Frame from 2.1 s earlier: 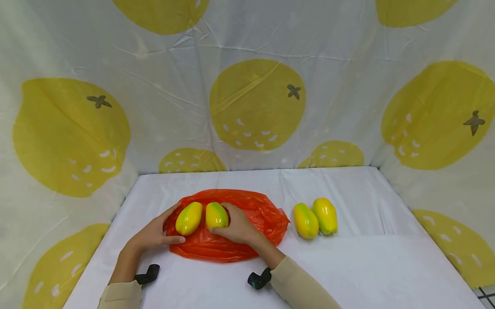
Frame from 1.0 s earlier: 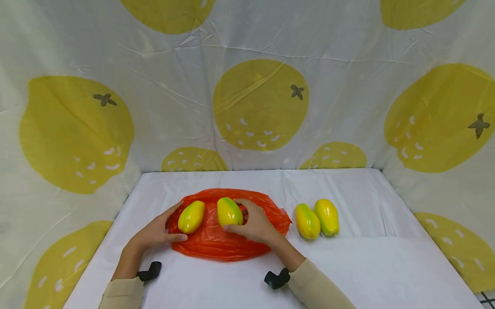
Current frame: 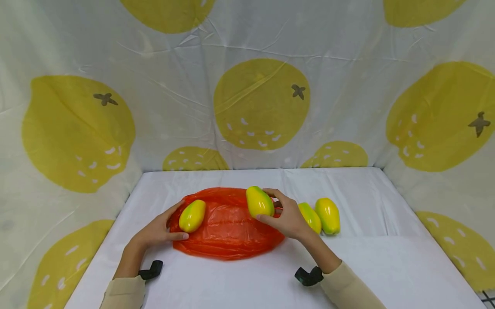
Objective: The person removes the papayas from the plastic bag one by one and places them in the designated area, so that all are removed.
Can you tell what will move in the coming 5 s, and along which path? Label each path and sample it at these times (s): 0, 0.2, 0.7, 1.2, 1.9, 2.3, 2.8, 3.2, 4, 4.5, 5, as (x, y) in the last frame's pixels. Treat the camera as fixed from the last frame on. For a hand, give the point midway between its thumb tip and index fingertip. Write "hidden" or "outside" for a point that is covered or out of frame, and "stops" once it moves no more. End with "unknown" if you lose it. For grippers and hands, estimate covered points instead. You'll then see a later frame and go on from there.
yellow-green papaya: (260, 203) (267, 201) (284, 197) (303, 197) (325, 197) (335, 197) (344, 199) (351, 203) (351, 211) stops
right hand: (254, 205) (261, 203) (279, 199) (297, 197) (320, 197) (332, 197) (342, 199) (349, 203) (349, 211) stops

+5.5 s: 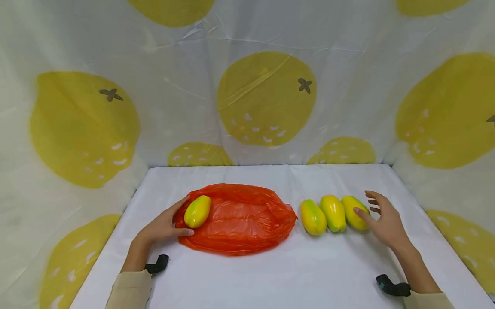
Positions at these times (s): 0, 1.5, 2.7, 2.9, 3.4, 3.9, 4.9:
right hand: (355, 201) (284, 193) (237, 200) (231, 201) (219, 205) (210, 209) (194, 211)

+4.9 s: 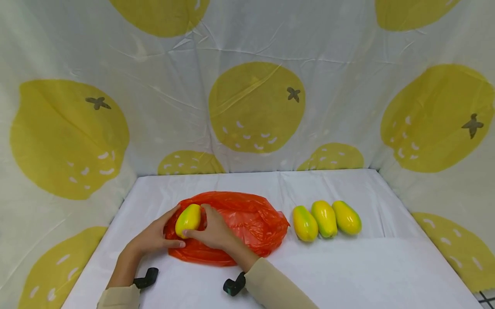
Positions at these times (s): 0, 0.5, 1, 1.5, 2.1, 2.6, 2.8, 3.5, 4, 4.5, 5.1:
yellow-green papaya: (188, 221) (188, 221) (194, 220) (202, 217) (216, 215) (229, 212) (234, 210) (254, 205) (272, 202) (287, 200) (312, 196)
right hand: (185, 220) (181, 220) (188, 220) (194, 216) (209, 215) (223, 212) (229, 210) (248, 206) (267, 204) (284, 201) (309, 197)

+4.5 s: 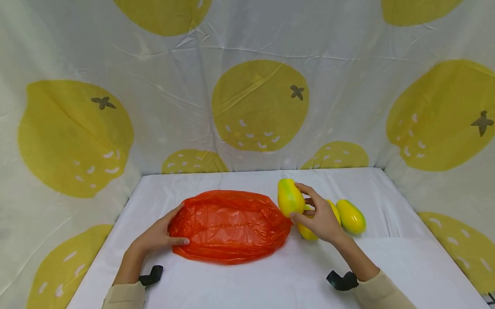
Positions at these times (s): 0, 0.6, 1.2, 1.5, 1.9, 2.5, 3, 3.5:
yellow-green papaya: (291, 198) (315, 195) (339, 198) (353, 197) (363, 199) (374, 205) (377, 213) (376, 217)
right hand: (287, 200) (313, 195) (338, 198) (353, 196) (365, 197) (375, 203) (378, 210) (377, 215)

